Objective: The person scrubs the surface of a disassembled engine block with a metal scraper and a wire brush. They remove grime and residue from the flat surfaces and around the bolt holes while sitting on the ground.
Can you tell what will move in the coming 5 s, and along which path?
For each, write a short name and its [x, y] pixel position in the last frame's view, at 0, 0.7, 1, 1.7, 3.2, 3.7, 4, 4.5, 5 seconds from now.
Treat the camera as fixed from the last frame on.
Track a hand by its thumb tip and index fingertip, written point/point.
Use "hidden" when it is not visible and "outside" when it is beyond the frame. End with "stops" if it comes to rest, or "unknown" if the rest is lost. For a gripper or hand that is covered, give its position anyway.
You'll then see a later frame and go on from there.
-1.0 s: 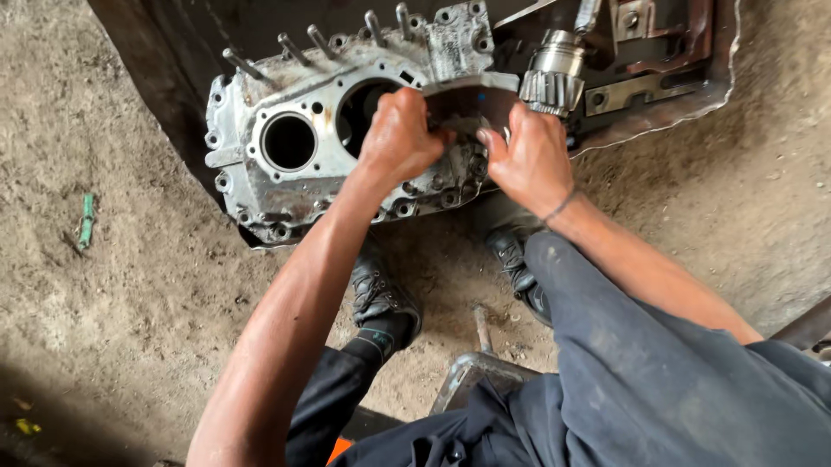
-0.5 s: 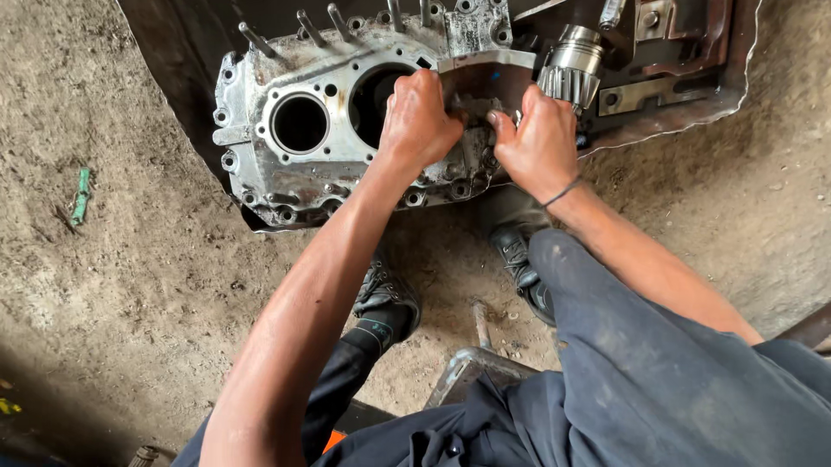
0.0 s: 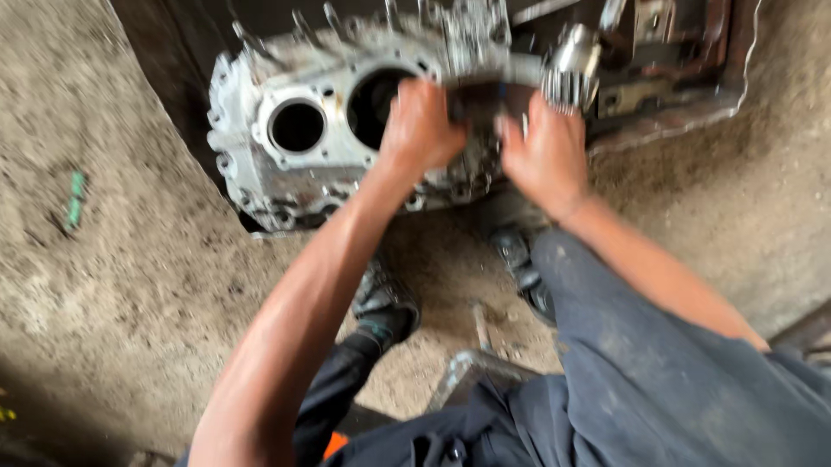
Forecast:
curved rusty metal plate: [486, 91] [487, 83] [497, 70] [478, 94] [469, 87] [473, 85] [476, 91] [483, 88] [468, 108]
left hand: [464, 138]/[437, 125] [476, 118]/[442, 115] [484, 113]/[450, 115] [464, 125]/[438, 126] [473, 128]/[438, 133] [469, 116]/[430, 114] [472, 119]/[433, 117] [481, 121]/[459, 129] [474, 149]/[461, 153]
right hand: [501, 122]/[525, 123] [519, 104]/[531, 90] [528, 99]/[533, 92] [522, 106]/[531, 101] [522, 87]/[517, 80] [517, 88]/[522, 80] [521, 90]/[512, 72] [515, 94]/[499, 79] [526, 106]/[494, 76]

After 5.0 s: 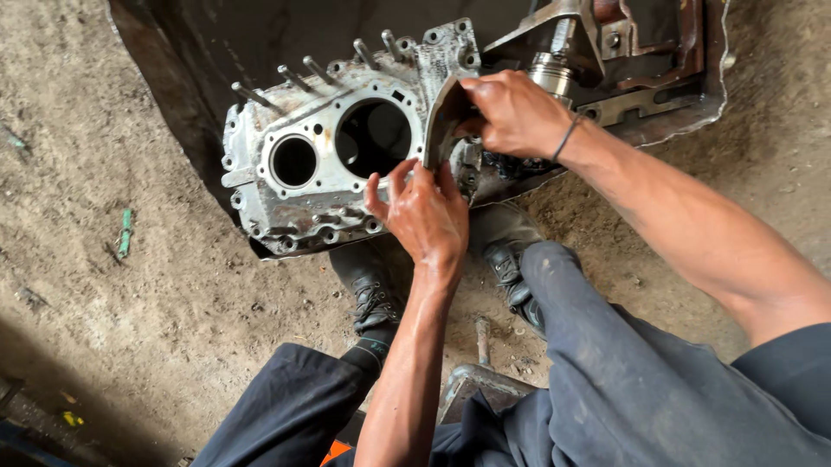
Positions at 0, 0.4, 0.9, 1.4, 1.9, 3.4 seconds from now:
left hand: [446, 158]/[436, 162] [446, 160]/[436, 160] [442, 159]/[435, 168] [452, 159]/[446, 164] [452, 163]/[436, 164] [455, 175]/[436, 179]
right hand: [507, 113]/[474, 87] [491, 104]/[471, 83] [483, 107]/[472, 91] [481, 107]/[474, 101] stops

